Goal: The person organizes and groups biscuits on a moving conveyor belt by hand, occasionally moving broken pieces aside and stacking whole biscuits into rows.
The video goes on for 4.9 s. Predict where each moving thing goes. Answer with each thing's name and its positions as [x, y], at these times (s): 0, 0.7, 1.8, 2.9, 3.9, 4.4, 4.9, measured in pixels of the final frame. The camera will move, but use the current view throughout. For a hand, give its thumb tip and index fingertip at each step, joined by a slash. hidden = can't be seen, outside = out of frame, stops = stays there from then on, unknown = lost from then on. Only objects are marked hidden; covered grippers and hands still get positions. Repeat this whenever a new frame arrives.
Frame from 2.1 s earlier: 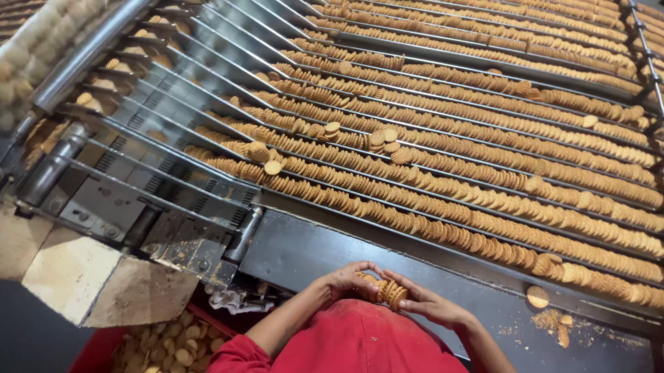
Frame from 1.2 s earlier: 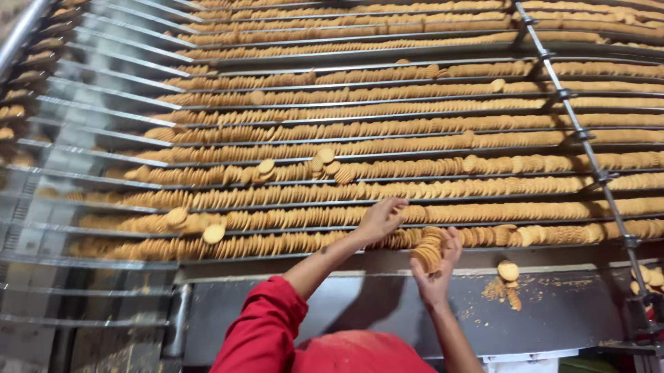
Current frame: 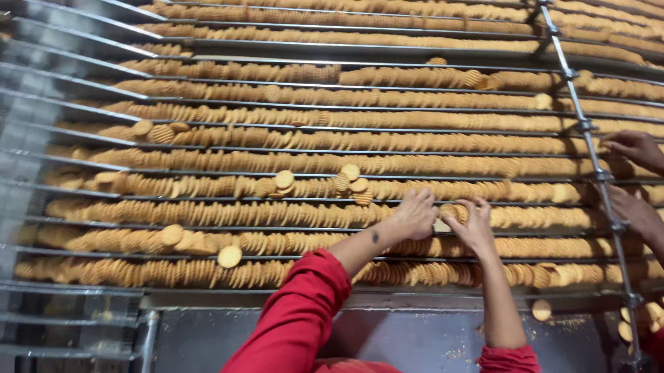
small handful of round biscuits: [282, 183] [309, 176] [331, 179] [261, 126] [247, 192] [251, 300] [245, 337]
bunch of ridged biscuits: [353, 182] [353, 182] [406, 182] [307, 100] [361, 95] [271, 246] [307, 256]
left hand: [427, 223]/[427, 215] [340, 189]/[344, 168] [325, 173]/[325, 178] [249, 127]/[244, 129] [226, 182]/[237, 174] [231, 301]/[235, 288] [226, 340]/[234, 321]
right hand: [444, 218]/[459, 201] [412, 213]/[420, 189] [415, 186]/[425, 180] [339, 126]/[343, 104] [374, 100]/[396, 76] [325, 203]/[326, 187] [326, 225]/[342, 191]

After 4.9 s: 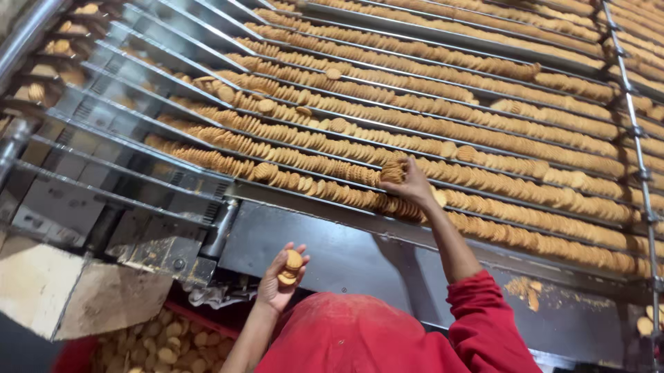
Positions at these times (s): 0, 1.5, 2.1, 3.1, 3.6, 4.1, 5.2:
bunch of ridged biscuits: [393, 172] [209, 307] hidden hidden hidden hidden hidden
clump of jumbled biscuits: hidden [228, 97] [228, 97] [275, 115] [299, 109] [309, 104] hidden
left hand: [284, 256]/[290, 245] [172, 353]/[171, 358] [189, 170]/[161, 134] [264, 124]/[250, 107] [291, 128]/[292, 97] [305, 122]/[304, 94] [159, 353]/[125, 330]
right hand: [385, 186]/[404, 162] [216, 329]/[206, 297] [230, 188]/[248, 150] [268, 128]/[279, 93] [302, 131]/[302, 94] [310, 125]/[311, 91] [159, 364]/[140, 327]

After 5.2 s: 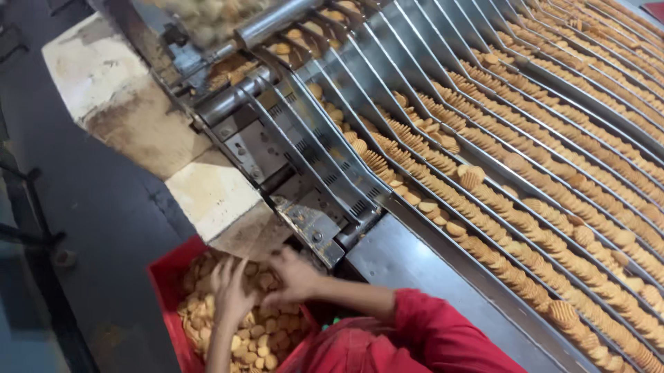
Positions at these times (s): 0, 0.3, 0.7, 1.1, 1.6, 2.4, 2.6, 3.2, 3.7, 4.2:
handful of jumbled biscuits: hidden hidden hidden [429, 214] [422, 203] [462, 216] [420, 211] hidden hidden hidden
handful of loose biscuits: hidden hidden hidden hidden hidden hidden hidden [442, 224] [468, 252] [473, 252]
left hand: [257, 289]/[246, 252] [350, 180]/[334, 140] [386, 144]/[366, 109] [424, 204]/[402, 170] [409, 215]/[421, 186] [456, 230]/[474, 204] [420, 215]/[430, 195] [284, 263]/[273, 228] [455, 255]/[449, 216] [464, 264]/[458, 225]
right hand: [268, 305]/[263, 259] [348, 265]/[357, 231] [456, 305]/[489, 292] [417, 240]/[452, 216] [420, 221]/[441, 192] [451, 229]/[466, 214] [409, 227]/[421, 210] [328, 250]/[342, 214] [470, 260]/[501, 270] [471, 260]/[493, 255]

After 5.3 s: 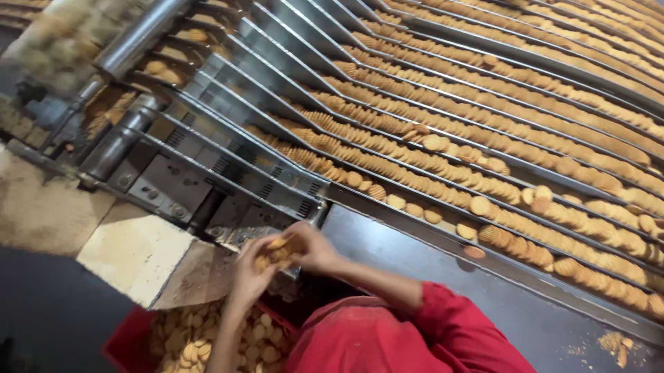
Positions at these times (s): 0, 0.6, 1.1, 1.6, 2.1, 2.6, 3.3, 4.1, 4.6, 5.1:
few ridged biscuits: [386, 196] [387, 187] [400, 197] [402, 201] [414, 203] hidden hidden hidden hidden hidden
short stack of ridged biscuits: hidden hidden hidden hidden [478, 163] [478, 163] [478, 163] [454, 176] [436, 194] [467, 261]
left hand: [273, 266]/[273, 239] [304, 246]/[299, 224] [376, 195]/[386, 189] [397, 199]/[398, 198] [390, 199]/[393, 195] [402, 195]/[417, 187] [502, 201]/[514, 188] [479, 167]/[481, 166] [463, 186]/[465, 174] [478, 236]/[480, 237]
right hand: [290, 261]/[288, 237] [381, 190]/[394, 182] [404, 196]/[416, 199] [408, 199]/[417, 204] [408, 200]/[418, 202] [392, 209]/[404, 201] [580, 243]/[591, 232] [562, 224]/[563, 205] [532, 191]/[532, 172] [500, 265]/[514, 238]

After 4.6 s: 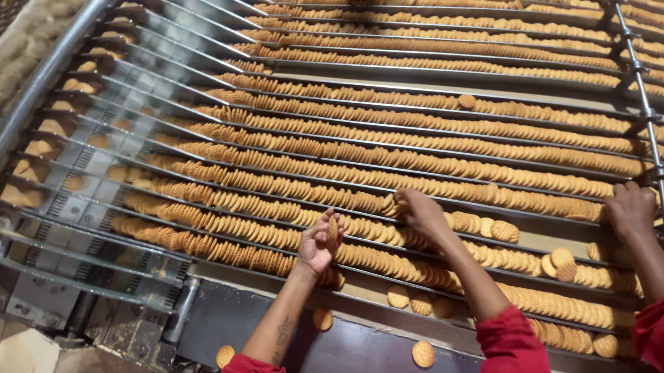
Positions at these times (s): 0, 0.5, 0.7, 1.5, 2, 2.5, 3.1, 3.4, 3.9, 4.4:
short stack of ridged biscuits: [333, 228] [373, 294] [381, 293] [421, 274] [390, 269] hidden hidden hidden hidden hidden
single round biscuit: [323, 319] [323, 319] [323, 319] [323, 319] [323, 319] [395, 312] hidden hidden hidden hidden
single round biscuit: [423, 354] [423, 354] [423, 354] [423, 354] [423, 354] [423, 354] [430, 345] [396, 335] [339, 319] [221, 313]
few round biscuits: hidden hidden hidden hidden [481, 304] [526, 308] [520, 302] [503, 301] [385, 298] hidden
left hand: [325, 226]/[329, 211] [363, 271]/[365, 272] [362, 278]/[371, 277] [387, 282]/[393, 273] [376, 289]/[384, 276] [399, 334]/[408, 324] [432, 344]/[431, 331] [423, 344]/[430, 329] [353, 297]/[361, 291] [230, 300]/[232, 286]
right hand: [408, 209]/[403, 188] [361, 311]/[370, 277] [361, 321]/[378, 282] [396, 283]/[429, 268] [384, 278]/[412, 260] [518, 305]/[539, 306] [506, 300]/[524, 292] [499, 303]/[515, 297] [380, 301]/[389, 290] [235, 342]/[225, 311]

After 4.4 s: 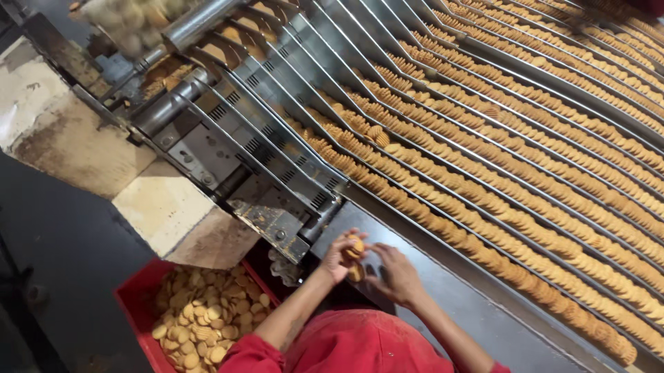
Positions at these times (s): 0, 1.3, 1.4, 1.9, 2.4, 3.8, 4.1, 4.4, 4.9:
single round biscuit: [355, 249] [352, 187] [361, 183] [366, 186] [362, 187] hidden hidden hidden hidden
stack of golden biscuits: hidden [405, 143] [407, 144] [429, 150] [432, 166] [416, 215] [492, 208] [502, 220] [496, 199]
left hand: [354, 241]/[354, 230] [353, 191]/[358, 185] [362, 188]/[367, 181] [365, 190]/[368, 185] [361, 191]/[365, 185] [447, 188]/[452, 205] [463, 201]/[472, 198] [467, 208]/[465, 205] [450, 190]/[457, 187]
right hand: [370, 280]/[373, 249] [407, 136]/[418, 154] [403, 144]/[418, 159] [430, 152]/[437, 151] [436, 168]/[440, 162] [409, 222]/[432, 190] [473, 208]/[514, 202] [482, 216]/[527, 214] [479, 191]/[517, 197]

